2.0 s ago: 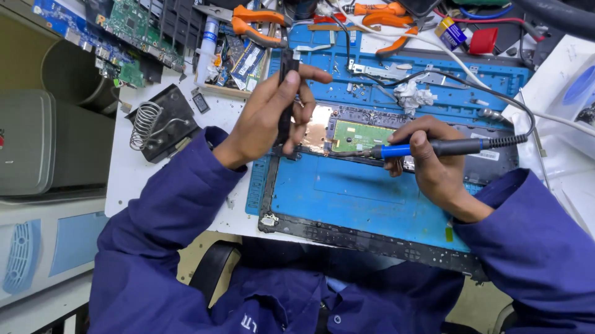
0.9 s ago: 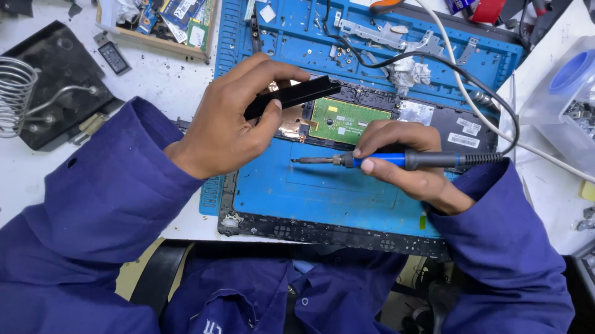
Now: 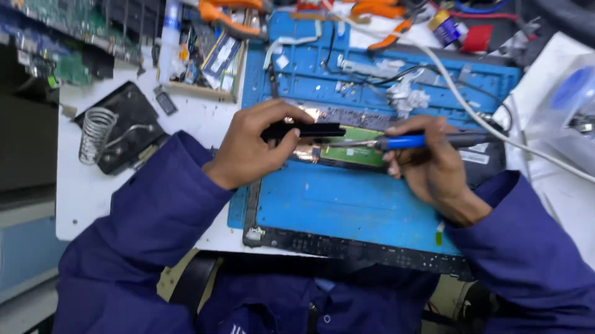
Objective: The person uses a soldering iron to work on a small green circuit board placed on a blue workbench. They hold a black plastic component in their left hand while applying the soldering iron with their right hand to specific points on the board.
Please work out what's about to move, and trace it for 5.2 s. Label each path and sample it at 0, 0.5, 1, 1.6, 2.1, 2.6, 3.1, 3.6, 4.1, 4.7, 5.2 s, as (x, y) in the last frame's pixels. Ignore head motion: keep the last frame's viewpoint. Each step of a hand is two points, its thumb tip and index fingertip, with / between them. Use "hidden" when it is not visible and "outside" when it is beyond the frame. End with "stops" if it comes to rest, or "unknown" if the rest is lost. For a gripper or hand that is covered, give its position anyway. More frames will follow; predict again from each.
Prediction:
blue and grey soldering iron: (414, 141) (421, 132) (409, 153) (412, 149) (407, 147) stops
long black plastic piece: (304, 131) (288, 126) (277, 114) (272, 108) (285, 121) (284, 122) (285, 125) stops
left hand: (294, 127)/(312, 120) (295, 134)/(295, 116) (291, 121)/(284, 108) (295, 132)/(288, 108) (301, 143)/(301, 123) (297, 150)/(299, 124) (303, 150)/(303, 127) (302, 153)/(303, 131) (303, 153)/(304, 126) stops
right hand: (443, 120)/(392, 133) (397, 136)/(401, 125) (394, 160)/(380, 150) (385, 148)/(395, 138) (384, 145)/(393, 141) (383, 146)/(391, 142) (386, 142)/(393, 140) (384, 142)/(391, 140) (384, 145)/(392, 142) stops

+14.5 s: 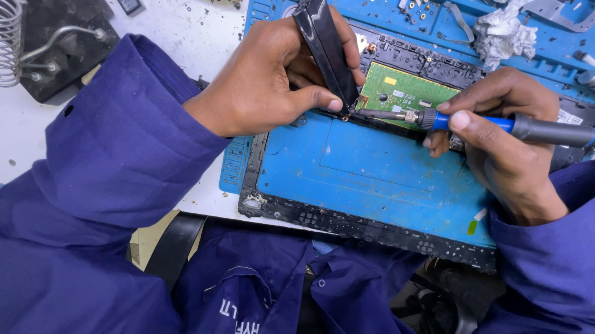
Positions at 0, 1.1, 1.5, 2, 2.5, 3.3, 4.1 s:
blue and grey soldering iron: (480, 124) (479, 125) (489, 120) (482, 122) (478, 124) (494, 121) (482, 126)
right hand: (451, 116)/(452, 108) (449, 115)/(451, 107) (463, 110)/(465, 105) (451, 115)/(457, 108) (447, 116)/(451, 111) (465, 111)/(470, 106) (448, 115)/(457, 109)

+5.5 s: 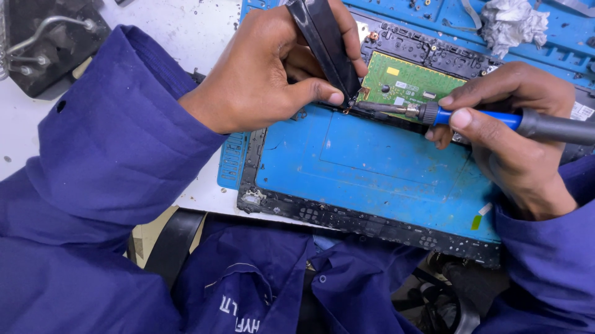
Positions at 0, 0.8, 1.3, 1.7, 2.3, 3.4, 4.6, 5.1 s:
blue and grey soldering iron: (484, 119) (496, 118) (496, 115) (486, 116) (488, 121) (498, 136) stops
long black plastic piece: (323, 45) (329, 43) (332, 47) (331, 48) (335, 41) (339, 41) stops
left hand: (343, 88)/(354, 58) (347, 95)/(352, 54) (355, 98)/(359, 55) (353, 97)/(356, 52) (350, 96)/(359, 20) (350, 94)/(375, 20) stops
right hand: (451, 110)/(455, 103) (459, 110)/(472, 98) (454, 105)/(465, 100) (446, 105)/(454, 100) (438, 114)/(448, 109) (441, 123)/(445, 129) (437, 123)/(443, 128) (437, 124)/(444, 129)

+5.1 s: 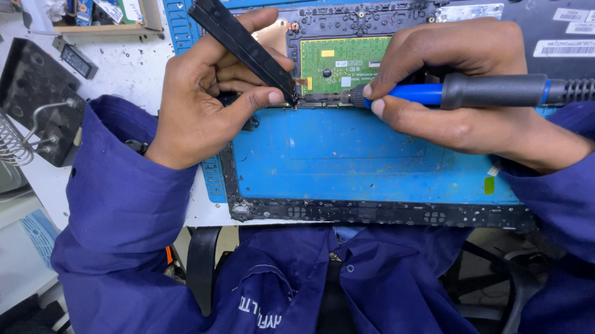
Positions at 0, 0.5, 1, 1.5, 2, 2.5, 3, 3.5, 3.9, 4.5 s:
left hand: (284, 94)/(265, 17) (275, 86)/(266, 20) (269, 82)/(265, 21) (272, 83)/(270, 25) (275, 82)/(272, 27) (272, 82)/(272, 29) (273, 84)/(269, 31) (272, 83)/(271, 30) (273, 82)/(272, 29) (264, 81)/(265, 24)
right hand: (365, 98)/(377, 100) (367, 96)/(374, 97) (374, 87)/(385, 84) (374, 86)/(382, 79) (374, 85)/(384, 82) (375, 79)/(387, 78) (375, 78)/(388, 79) (380, 78)/(392, 77) (372, 90)/(382, 87) (379, 81)/(391, 76)

